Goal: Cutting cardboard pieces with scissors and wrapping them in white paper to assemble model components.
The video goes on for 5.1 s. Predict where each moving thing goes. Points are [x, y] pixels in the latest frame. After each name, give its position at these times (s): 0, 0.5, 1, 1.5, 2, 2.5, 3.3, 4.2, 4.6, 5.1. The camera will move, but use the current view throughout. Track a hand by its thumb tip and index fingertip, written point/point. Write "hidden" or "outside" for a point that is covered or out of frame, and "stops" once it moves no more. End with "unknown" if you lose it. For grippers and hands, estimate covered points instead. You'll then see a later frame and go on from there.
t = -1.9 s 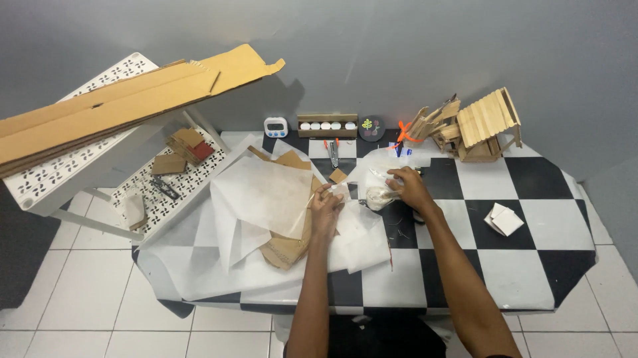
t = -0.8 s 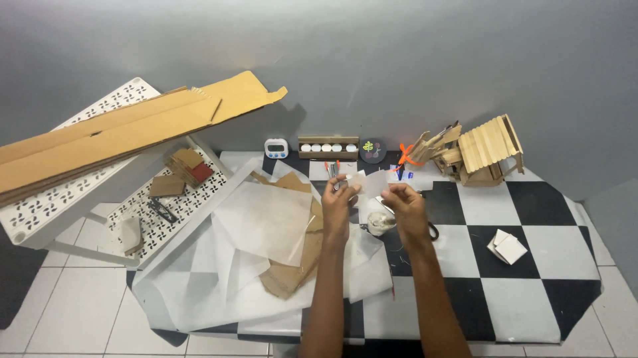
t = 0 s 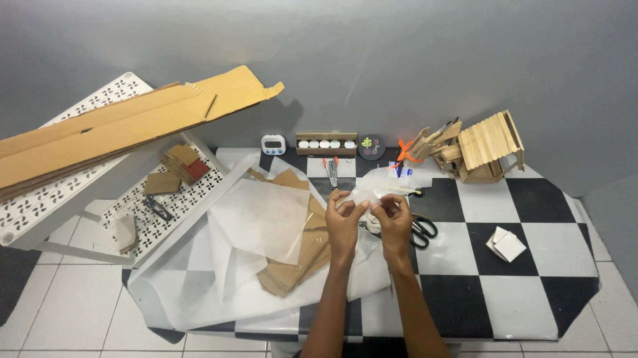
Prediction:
left hand: [370, 203]/[350, 192] [366, 201]/[359, 198] [360, 199]/[356, 200] [357, 201]/[341, 193] [364, 209]/[353, 203] [365, 208]/[358, 201] [371, 216]/[367, 204] [367, 217]/[361, 200] [366, 217]/[359, 200] [368, 208]/[363, 192]
right hand: [371, 205]/[382, 200] [370, 207]/[382, 192] [368, 212]/[383, 190] [364, 209]/[377, 184] [370, 204]/[378, 187] [370, 207]/[380, 186] [377, 204]/[383, 186] [373, 218]/[379, 193] [369, 213]/[372, 201] [376, 194]/[376, 194]

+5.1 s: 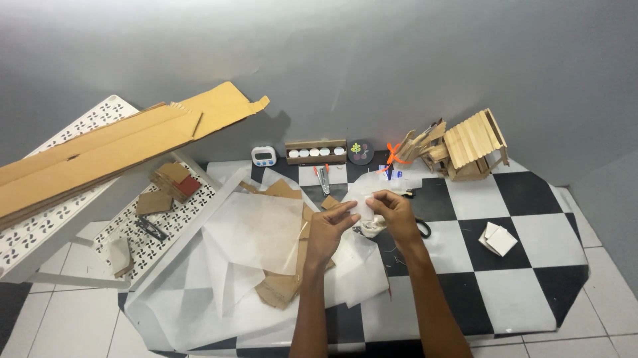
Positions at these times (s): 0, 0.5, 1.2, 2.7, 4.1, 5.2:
small cardboard square with white facing: [364, 208] [363, 186] [348, 193] [355, 200] [349, 193] [349, 197]
small piece of thin white paper: [364, 207] [363, 185] [348, 191] hidden hidden hidden
large black-handled scissors: [420, 228] [420, 228] [420, 228] [420, 228] [384, 230] [371, 233]
left hand: [359, 216]/[354, 200] [359, 197]/[356, 181] [350, 194]/[345, 188] [350, 204]/[324, 184] [356, 199]/[344, 185] [357, 204]/[345, 190]
right hand: [367, 200]/[367, 200] [357, 196]/[359, 186] [351, 199]/[351, 192] [368, 205]/[369, 180] [374, 258]/[380, 225] [373, 259]/[364, 232]

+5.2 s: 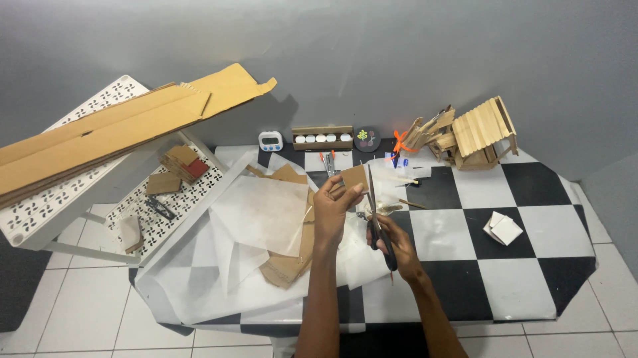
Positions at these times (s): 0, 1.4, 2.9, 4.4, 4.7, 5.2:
small cardboard square with white facing: [354, 179] [349, 178] [342, 186] [342, 188] [338, 183] [341, 183]
large black-handled scissors: [375, 214] [366, 207] [362, 213] [367, 208] [363, 212] [360, 213]
left hand: [362, 186]/[351, 173] [355, 182]/[346, 171] [350, 188]/[347, 181] stops
right hand: [376, 241]/[368, 215] [367, 227]/[362, 210] [364, 234]/[356, 213] [366, 227]/[364, 210] [368, 234]/[359, 215] [364, 237]/[356, 217]

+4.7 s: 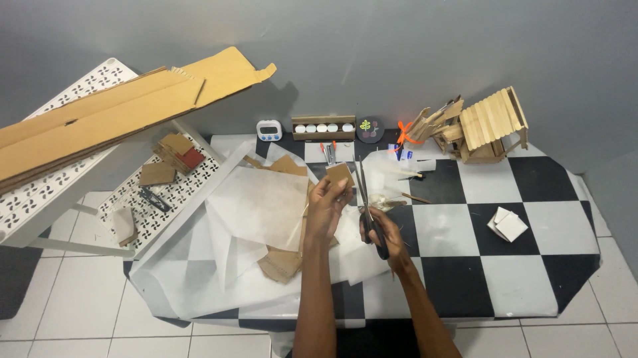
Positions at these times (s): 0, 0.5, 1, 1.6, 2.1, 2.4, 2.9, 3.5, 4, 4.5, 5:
small cardboard square with white facing: [340, 177] [343, 177] [342, 176] [341, 177] [343, 178] [344, 183] [344, 182] [347, 183] [348, 182] [353, 183] [358, 186]
left hand: [347, 180]/[344, 174] [350, 182]/[349, 176] [351, 181]/[348, 175] [350, 184]/[348, 177] [351, 185]/[349, 177] [354, 188]/[352, 181] [353, 188]/[353, 181] [358, 189]/[354, 179] [356, 184]/[354, 187] [358, 185]/[357, 187] [364, 188]/[363, 186]
right hand: [370, 231]/[361, 211] [366, 234]/[358, 212] [364, 233]/[358, 212] [362, 230]/[355, 212] [360, 228]/[355, 210] [361, 225]/[354, 208] [358, 225]/[355, 208] [362, 223]/[356, 206] stops

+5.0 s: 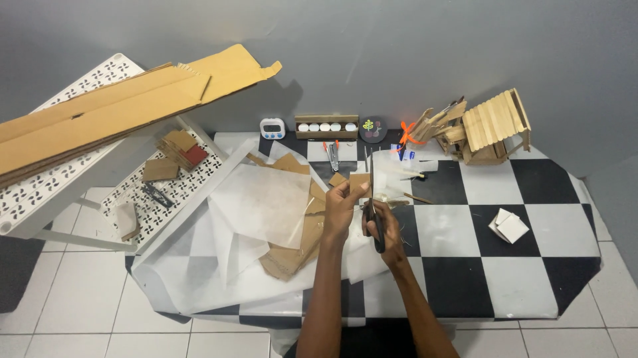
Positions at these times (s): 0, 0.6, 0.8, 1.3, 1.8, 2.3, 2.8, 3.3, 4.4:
small cardboard square with white facing: [360, 185] [346, 183] [342, 181] [338, 181] [336, 183] [336, 184] [335, 184] [343, 184] [346, 186]
large black-handled scissors: [372, 202] [370, 201] [361, 205] [360, 207] [358, 209] [358, 209] [358, 210] [362, 206] [377, 200]
left hand: [366, 187]/[365, 185] [353, 183]/[347, 178] [350, 182]/[345, 177] [347, 181]/[346, 178] [347, 185]/[343, 180] [347, 184]/[344, 179] [346, 184]/[344, 180] [353, 187]/[352, 183] [354, 188]/[351, 182]
right hand: [367, 221]/[363, 202] [369, 222]/[364, 202] [362, 228]/[357, 206] [361, 228]/[354, 210] [362, 230]/[353, 213] [360, 232]/[353, 214] [359, 233]/[354, 216] [362, 227]/[356, 213] [372, 217]/[370, 203]

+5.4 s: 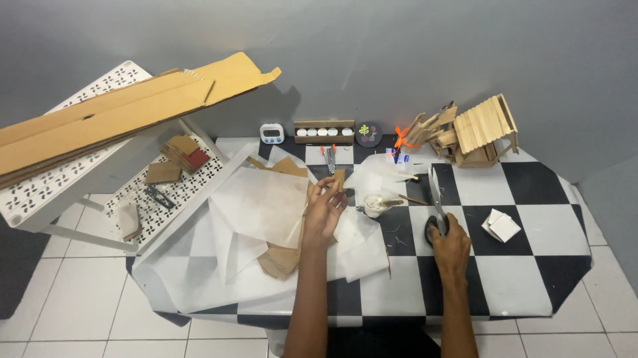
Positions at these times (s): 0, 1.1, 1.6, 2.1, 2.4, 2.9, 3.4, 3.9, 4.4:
small cardboard square with white facing: [339, 180] [396, 197] [372, 187] [361, 188] [366, 189] [394, 198] [465, 215] [497, 235] [467, 209]
small piece of thin white paper: hidden [396, 196] [378, 192] [361, 188] [366, 189] [394, 198] [465, 215] [497, 235] hidden
left hand: [337, 184]/[332, 178] [397, 205]/[399, 189] [371, 196]/[372, 186] [354, 188]/[362, 186] [354, 189]/[366, 189] [390, 204]/[389, 194] [464, 220]/[455, 207] [497, 224]/[494, 222] [458, 198]/[470, 193]
right hand: [434, 227]/[448, 215] [408, 199]/[408, 191] [378, 193]/[376, 175] [360, 206]/[364, 180] [370, 201]/[375, 178] [399, 209]/[405, 190] [472, 225]/[478, 215] [510, 236]/[518, 231] [466, 202]/[469, 194]

